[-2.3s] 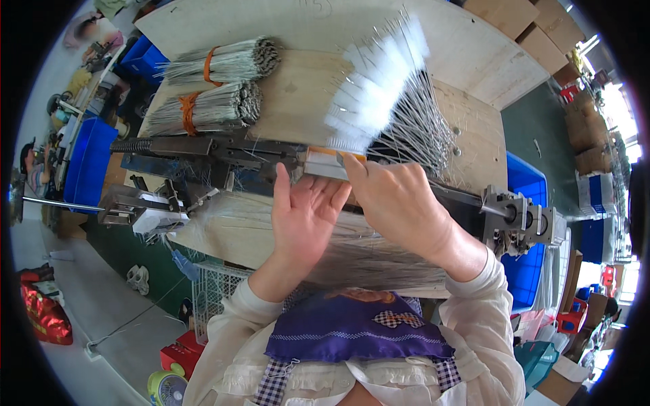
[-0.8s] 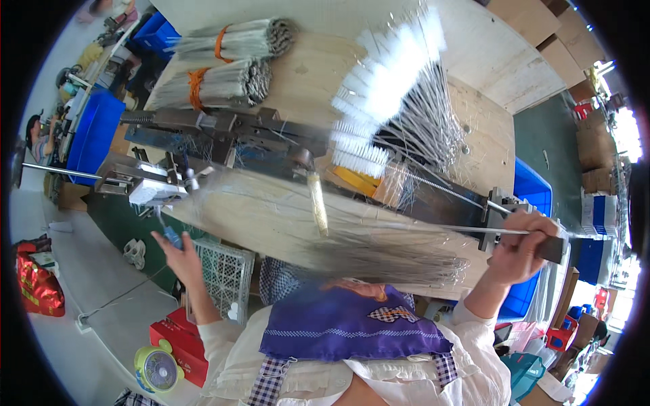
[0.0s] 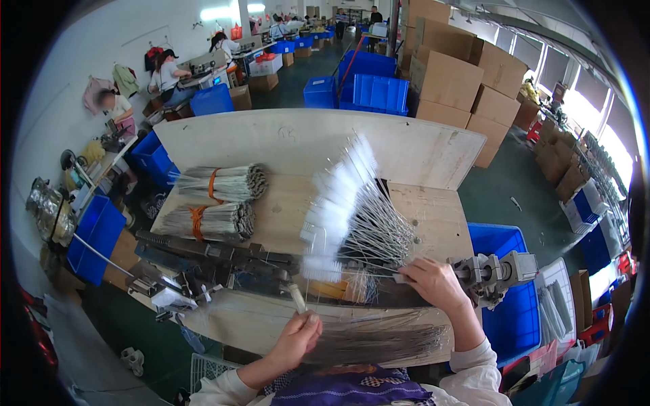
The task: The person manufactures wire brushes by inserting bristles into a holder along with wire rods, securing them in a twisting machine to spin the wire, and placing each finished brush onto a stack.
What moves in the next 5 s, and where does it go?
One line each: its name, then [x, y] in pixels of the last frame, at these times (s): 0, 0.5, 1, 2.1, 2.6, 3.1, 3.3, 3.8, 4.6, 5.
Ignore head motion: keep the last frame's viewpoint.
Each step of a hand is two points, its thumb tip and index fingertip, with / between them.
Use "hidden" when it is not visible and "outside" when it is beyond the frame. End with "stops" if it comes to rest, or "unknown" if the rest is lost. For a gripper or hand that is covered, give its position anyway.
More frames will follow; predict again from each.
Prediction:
yellow bristle holder: [329, 289] [329, 289] [329, 289] [329, 289] [331, 294] [399, 273] [380, 264] [328, 264] [311, 264] [308, 264]
flat metal comb: [403, 278] [397, 292] hidden hidden hidden hidden hidden hidden [351, 236] [312, 261]
cream-handled clamp lever: [298, 298] [232, 289] [232, 289] [276, 294] [282, 297] stops
white-bristled wire brush: [335, 270] [341, 258] hidden hidden hidden hidden hidden hidden hidden hidden
wire brush stem: [307, 294] [208, 306] [408, 284] [361, 272] [367, 271] stops
white bristle tuft: hidden hidden hidden hidden hidden [215, 297] [362, 279] [320, 263] [305, 268] [301, 269]
left hand: [309, 314]/[313, 328] [194, 307]/[204, 324] [392, 291]/[384, 295] [287, 299]/[293, 303] [208, 295]/[219, 301] [220, 302]/[232, 316] [354, 287]/[346, 313] [314, 271]/[324, 282] [274, 261]/[321, 256] [267, 270]/[313, 261]
right hand: [408, 280]/[406, 272] [404, 281]/[398, 270] [415, 263]/[415, 258] [302, 271]/[299, 263] [345, 288]/[345, 283] [403, 268]/[410, 263] [384, 256]/[395, 259] [343, 265]/[338, 257] [365, 254]/[351, 240] [328, 262]/[324, 256]

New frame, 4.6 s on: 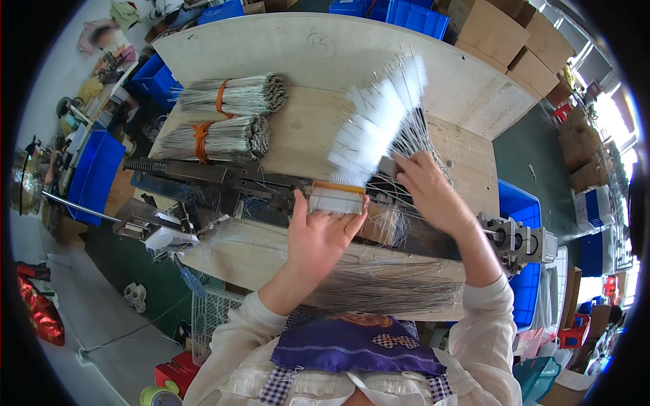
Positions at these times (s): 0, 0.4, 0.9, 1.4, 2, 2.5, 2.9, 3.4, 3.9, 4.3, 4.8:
yellow bristle holder: [338, 195] [333, 196] [336, 193] [333, 195] [337, 194] [331, 194] [347, 220] stops
flat metal comb: [389, 167] [341, 192] [347, 193] [331, 190] [337, 189] [356, 235] [367, 263] [365, 259] [416, 253] [485, 240] [434, 222]
cream-handled clamp lever: [310, 244] [310, 244] [310, 244] [310, 244] [310, 244] [310, 244] [310, 244] [310, 244] [310, 244] [310, 244] [320, 231]
wire brush stem: hidden hidden hidden hidden hidden hidden hidden hidden [401, 260] [433, 277] [349, 215]
white bristle tuft: [336, 203] [331, 204] [338, 202] [333, 204] [338, 203] [330, 203] [357, 205] [357, 205] [357, 205] [357, 205] [349, 203]
left hand: [294, 189]/[351, 187] [285, 200]/[340, 192] [290, 196]/[343, 191] [282, 197]/[334, 188] [287, 194]/[339, 188] [286, 193]/[332, 188] [333, 221]/[337, 213] [230, 274]/[215, 249] [202, 277]/[170, 273] [341, 289]/[347, 267] [318, 246]/[323, 270]
right hand: [403, 192]/[388, 172] [360, 196]/[356, 188] [367, 197]/[359, 191] [350, 196]/[344, 188] [356, 191]/[351, 182] [361, 215]/[359, 198] [372, 268]/[374, 253] [363, 267]/[371, 255] [443, 246]/[445, 249] [450, 232]/[451, 223] [443, 227]/[443, 217]

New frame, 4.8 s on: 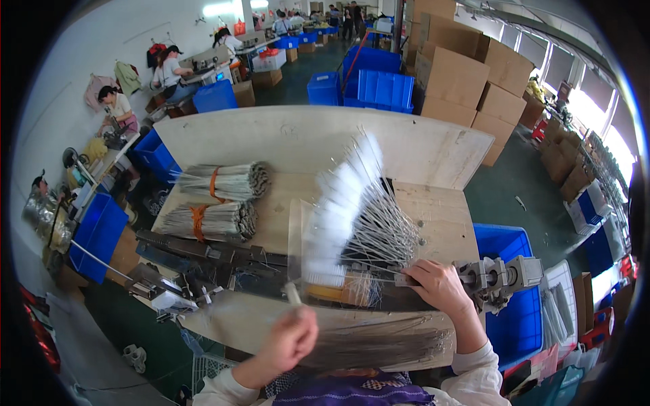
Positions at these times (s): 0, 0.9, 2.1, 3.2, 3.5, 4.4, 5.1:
yellow bristle holder: [327, 291] [327, 291] [327, 291] [328, 288] [347, 295] [320, 264] [376, 253]
flat metal comb: [403, 279] [434, 237] [303, 268] [331, 276] [365, 290] hidden [396, 240]
cream-handled clamp lever: [294, 295] [223, 294] [229, 291] [280, 304] stops
wire brush stem: [303, 279] [414, 294] [361, 272] [332, 279] stops
white bristle tuft: hidden hidden hidden hidden [204, 298] [320, 268] [362, 276]
left hand: [297, 309]/[303, 328] [393, 306]/[388, 309] [236, 276]/[255, 279] [208, 300]/[223, 307] [205, 302]/[215, 310] [319, 274]/[328, 286] [358, 278]/[362, 294]
right hand: [412, 282]/[410, 273] [426, 244]/[430, 240] [305, 272]/[303, 266] [342, 290]/[338, 280] [365, 290]/[363, 281] [344, 266]/[336, 256] [387, 251]/[381, 252]

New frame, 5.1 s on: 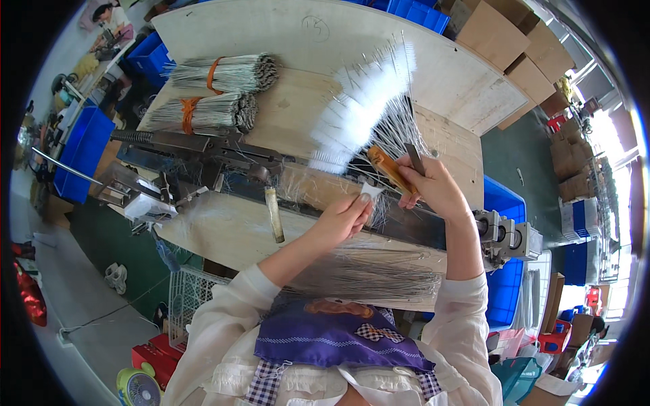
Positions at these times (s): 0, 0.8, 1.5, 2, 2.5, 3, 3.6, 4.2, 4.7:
yellow bristle holder: [389, 170] [335, 179] [319, 171] [312, 171] [313, 173] [313, 171] [314, 171] [314, 179] [316, 166]
flat metal comb: [415, 159] [385, 158] [351, 157] [316, 168] [309, 163] [309, 162] [318, 165] [313, 170] [316, 153]
white bristle tuft: [371, 192] [324, 177] [313, 178] [310, 178] [312, 176] [314, 176] [312, 175] [314, 186] [314, 171]
left hand: [366, 193]/[367, 212] [319, 182]/[329, 200] [274, 165]/[328, 167] [268, 168]/[320, 164] [264, 169]/[320, 166] [267, 163]/[320, 163] [266, 169]/[316, 164] [267, 174]/[316, 169] [266, 163]/[315, 159]
right hand: [403, 169]/[396, 169] [354, 180]/[339, 166] [367, 184]/[350, 162] [337, 171]/[333, 166] [333, 173]/[324, 163] [330, 170]/[322, 162] [336, 168]/[332, 160] [336, 184]/[328, 173] [333, 160]/[329, 151]

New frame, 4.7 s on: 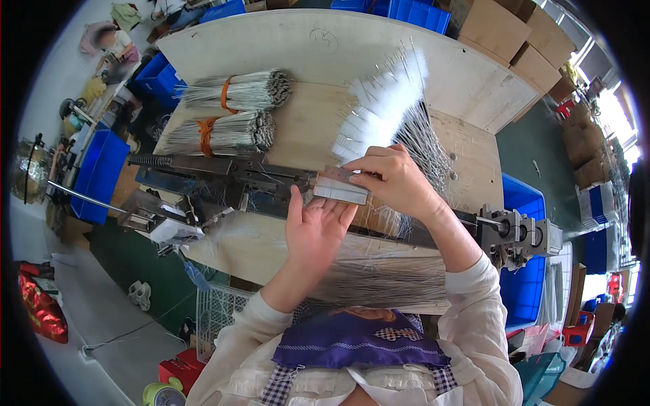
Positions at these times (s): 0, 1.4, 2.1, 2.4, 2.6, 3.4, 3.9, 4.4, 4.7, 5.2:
yellow bristle holder: [340, 186] [336, 189] [376, 215] [376, 215] [376, 215] [376, 215] [376, 215] [376, 215] [373, 214] [369, 211]
flat metal comb: [339, 174] hidden hidden hidden [405, 270] [483, 237] [429, 235] hidden hidden hidden
cream-handled clamp lever: [319, 240] [319, 240] [319, 240] [319, 240] [319, 240] [319, 240] [281, 222] [245, 219] [245, 219] [255, 217]
blue-handled cutter lever: [196, 276] [196, 276] [196, 276] [184, 279] [153, 292] [195, 281] stops
wire brush stem: [413, 211] [413, 211] [413, 211] [413, 211] [413, 211] [413, 211] [407, 206] [436, 88] hidden hidden
wire brush stem: hidden hidden hidden hidden hidden [373, 235] [242, 198] [446, 247] [452, 215] [420, 209]
white bristle tuft: [340, 193] [341, 186] [362, 199] [362, 199] [362, 199] [362, 199] [360, 202] [426, 75] hidden hidden
left hand: [291, 187]/[338, 178] [308, 194]/[332, 186] [304, 301]/[325, 265] [191, 279]/[164, 267] [164, 295]/[148, 290] [321, 271]/[324, 271] [242, 228]/[251, 252] [416, 256]/[406, 259] [379, 211]/[374, 210] [256, 206]/[289, 211]
right hand: [357, 179]/[352, 170] [366, 218]/[366, 199] [415, 268]/[414, 260] [390, 264]/[390, 262] [413, 270]/[411, 263] [481, 212]/[477, 209] [441, 233]/[434, 215] [468, 126]/[470, 121] [406, 223]/[406, 212] [328, 197]/[328, 190]

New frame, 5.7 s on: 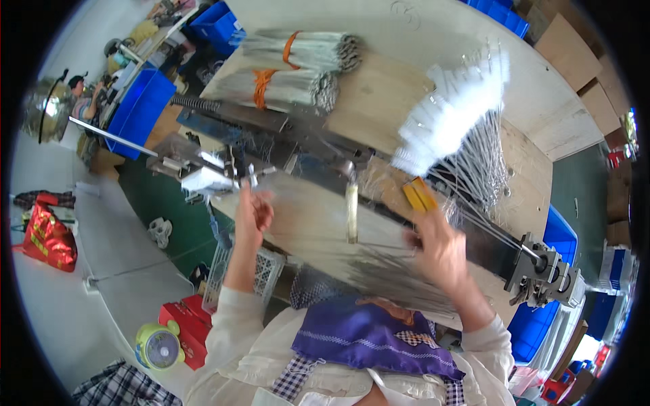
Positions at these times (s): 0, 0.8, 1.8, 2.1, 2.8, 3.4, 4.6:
yellow bristle holder: [419, 197] [521, 221] [410, 179] [398, 172] [399, 171] [397, 172] [414, 205]
flat metal comb: hidden hidden hidden hidden [408, 173] [401, 167] [425, 266]
white bristle tuft: hidden [502, 245] [405, 181] [390, 178] [398, 180] [396, 179] [405, 180]
left hand: [252, 183]/[273, 195] [491, 241]/[480, 258] [374, 162]/[425, 174] [358, 161]/[414, 170] [355, 158]/[408, 169] [347, 159]/[401, 165] [404, 209]/[411, 199]
right hand: [415, 223]/[423, 211] [529, 216]/[530, 217] [457, 178]/[455, 167] [434, 201]/[422, 178] [429, 187]/[425, 176] [424, 174]/[420, 166] [437, 269]/[436, 259]

